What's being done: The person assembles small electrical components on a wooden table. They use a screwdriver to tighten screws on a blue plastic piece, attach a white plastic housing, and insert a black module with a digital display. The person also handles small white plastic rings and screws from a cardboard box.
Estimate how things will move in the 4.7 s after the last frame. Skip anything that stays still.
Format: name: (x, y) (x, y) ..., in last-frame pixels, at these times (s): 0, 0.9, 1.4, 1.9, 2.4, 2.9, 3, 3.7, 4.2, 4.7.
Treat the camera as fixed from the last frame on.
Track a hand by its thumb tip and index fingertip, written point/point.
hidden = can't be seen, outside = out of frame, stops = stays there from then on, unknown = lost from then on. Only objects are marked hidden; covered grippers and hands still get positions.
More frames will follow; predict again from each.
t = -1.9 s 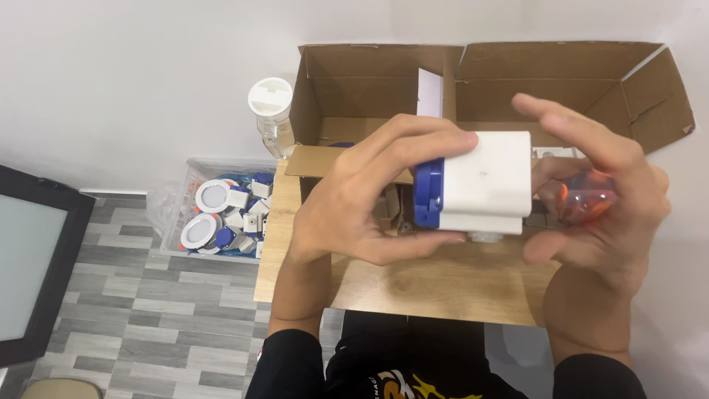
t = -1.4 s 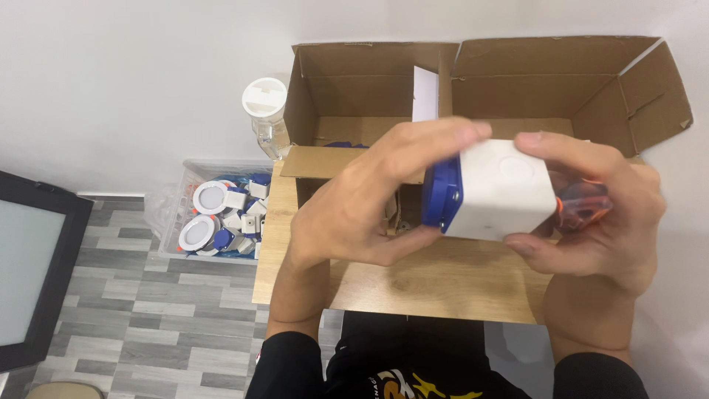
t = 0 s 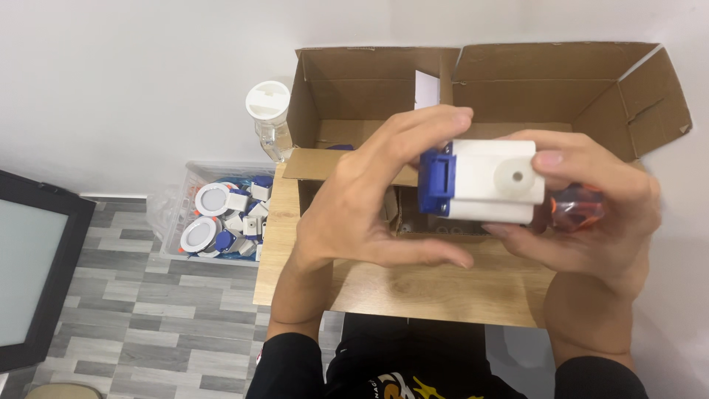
white socket housing with blue cap: (481, 182) (471, 169) (478, 175) (468, 192) (463, 179) (471, 197) (474, 198) (471, 198) (472, 190) (478, 193)
orange-handled screwdriver: (574, 208) (554, 193) (565, 195) (542, 220) (554, 203) (564, 195) (571, 199) (576, 219) (569, 202) (558, 197)
left hand: (470, 265)/(458, 126) (447, 199)/(471, 159) (452, 202)/(473, 173) (454, 236)/(455, 134) (462, 224)/(457, 143) (451, 225)/(469, 185) (449, 218)/(472, 194) (460, 262)/(460, 138) (473, 249)/(469, 156) (457, 211)/(480, 192)
right hand: (487, 225)/(543, 163) (543, 239)/(541, 107) (500, 222)/(538, 131) (484, 217)/(519, 186) (502, 242)/(534, 131) (520, 247)/(534, 123) (509, 242)/(529, 132) (486, 233)/(534, 177) (527, 261)/(531, 140) (502, 246)/(524, 143)

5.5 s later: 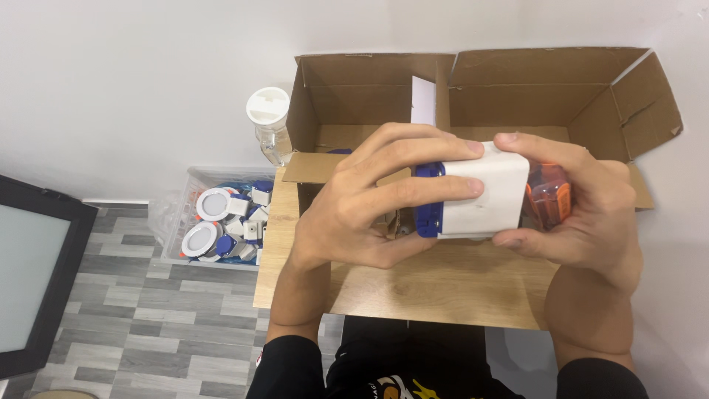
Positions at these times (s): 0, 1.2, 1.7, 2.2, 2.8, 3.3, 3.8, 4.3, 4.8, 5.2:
orange-handled screwdriver: (547, 195) (546, 194) (545, 194) (545, 194) (544, 195) (543, 196) (563, 204) (557, 206) (560, 196) (573, 209)
left hand: (453, 209)/(472, 188) (453, 212)/(473, 187) (453, 212)/(473, 186) (454, 213)/(472, 185) (454, 214)/(472, 187) (453, 212)/(473, 188) (462, 273)/(457, 136) (461, 232)/(459, 150) (440, 209)/(468, 173) (466, 259)/(458, 129)
right hand: (495, 244)/(515, 144) (494, 243)/(513, 143) (492, 242)/(512, 143) (493, 244)/(511, 142) (493, 244)/(511, 143) (490, 245)/(512, 143) (484, 237)/(528, 155) (479, 242)/(527, 152) (502, 236)/(521, 142) (490, 216)/(529, 160)

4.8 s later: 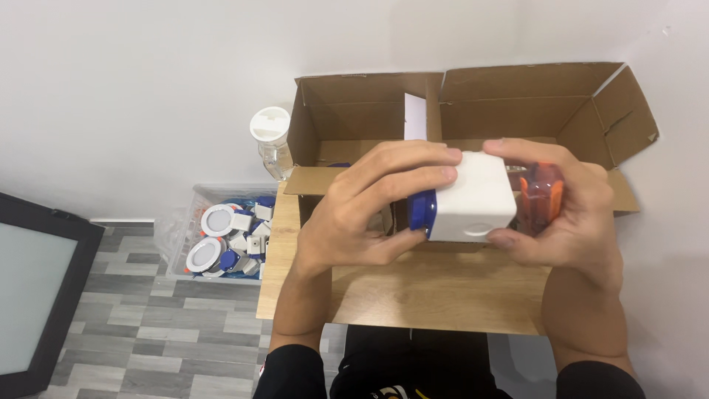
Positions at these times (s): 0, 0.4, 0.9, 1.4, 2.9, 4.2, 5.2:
white socket housing with blue cap: (462, 198) (457, 191) (460, 191) (454, 196) (451, 187) (448, 192) (454, 195)
orange-handled screwdriver: (538, 196) (549, 206) (541, 194) (538, 209) (527, 198) (539, 200) (536, 206)
left hand: (427, 210)/(448, 174) (452, 254)/(438, 137) (453, 231)/(446, 169) (453, 258)/(440, 147) (446, 242)/(431, 125) (444, 232)/(442, 146) (452, 252)/(443, 135)
right hand: (487, 235)/(501, 149) (477, 217)/(506, 163) (495, 244)/(505, 133) (461, 223)/(488, 167) (466, 222)/(490, 152) (458, 227)/(496, 153) (462, 240)/(499, 153)

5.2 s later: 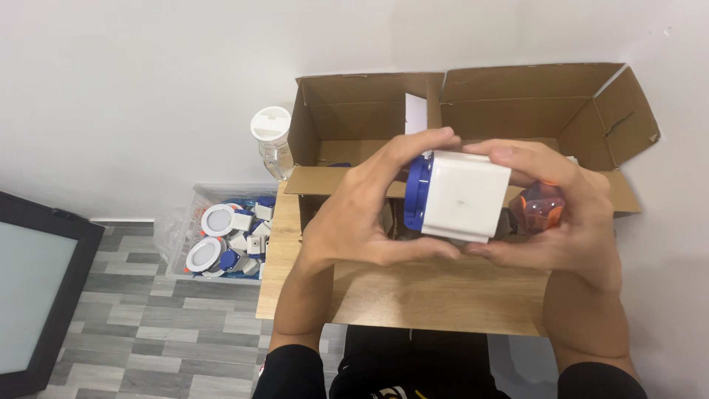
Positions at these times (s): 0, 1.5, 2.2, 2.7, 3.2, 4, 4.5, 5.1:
white socket housing with blue cap: (455, 196) (457, 194) (460, 187) (462, 189) (454, 185) (286, 235) (145, 272) (212, 282)
orange-handled screwdriver: (538, 207) (545, 208) (537, 191) (545, 216) (547, 189) (576, 221) (533, 245) (498, 265)
left hand: (453, 253)/(445, 136) (456, 255)/(445, 136) (460, 225)/(455, 165) (463, 249)/(460, 139) (453, 218)/(461, 158) (252, 274)/(279, 195) (120, 281)/(157, 248) (200, 277)/(211, 265)
right hand: (464, 241)/(501, 154) (464, 221)/(495, 169) (473, 238)/(494, 143) (477, 214)/(493, 174) (491, 172)/(510, 138) (518, 232)/(517, 172) unknown

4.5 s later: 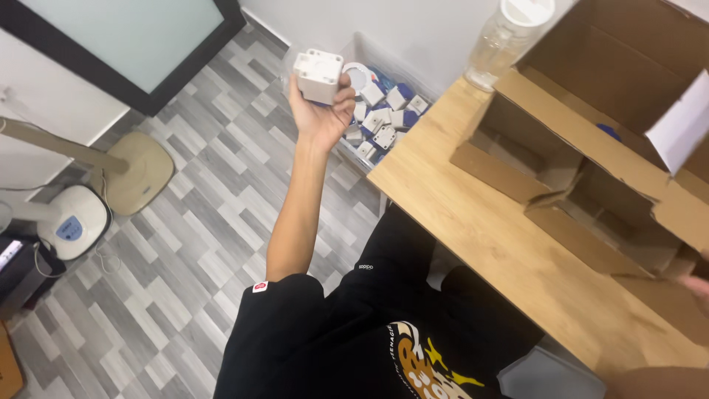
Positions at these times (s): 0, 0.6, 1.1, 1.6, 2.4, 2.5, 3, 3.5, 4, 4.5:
white socket housing with blue cap: (318, 76) (334, 127) (344, 130) (366, 126) (387, 124) (387, 125) (409, 116) hidden hidden hidden
orange-handled screwdriver: outside (628, 291) (500, 235) (526, 242) (518, 237) (515, 234) (520, 232) (535, 235) (569, 249) (580, 257)
left hand: (296, 70)/(339, 63) (328, 116)/(343, 113) (327, 116)/(354, 121) (357, 120)/(366, 124) (385, 118)/(381, 124) (385, 119)/(382, 124) (415, 114)/(407, 105) (420, 51)/(422, 41) (634, 110)/(631, 93) (593, 148)/(595, 121)

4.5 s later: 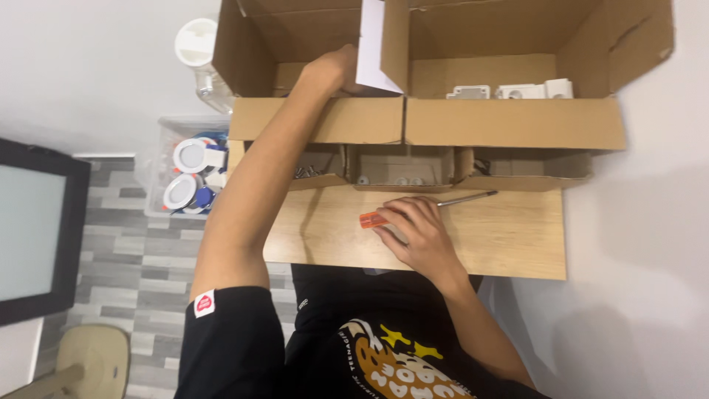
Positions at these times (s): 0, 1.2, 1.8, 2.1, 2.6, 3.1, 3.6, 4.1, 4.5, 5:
orange-handled screwdriver: (405, 213) (389, 205) (408, 209) stops
blue socket piece with black core: hidden (330, 242) (381, 256) (387, 246) (389, 248) (386, 247) (387, 242) (383, 237) stops
black square gasket: hidden hidden hidden hidden hidden (519, 160) (573, 202) (444, 228) (402, 246) (383, 236)
left hand: (381, 91)/(371, 64) (343, 264)/(353, 234) (392, 288)/(394, 239) (403, 271)/(398, 228) (406, 276)/(396, 229) (404, 270)/(394, 229) (400, 269)/(387, 221) (380, 255)/(363, 219) (384, 239)/(386, 229) (364, 236)/(368, 235)
right hand: (376, 226)/(380, 213) (486, 157)/(498, 165) (491, 144)/(496, 155) (520, 161)/(532, 164) (533, 166)/(537, 172) (510, 157)/(501, 142) (554, 181)/(556, 177) (433, 224)/(437, 210) (398, 238)/(403, 232) (401, 254)/(416, 219)

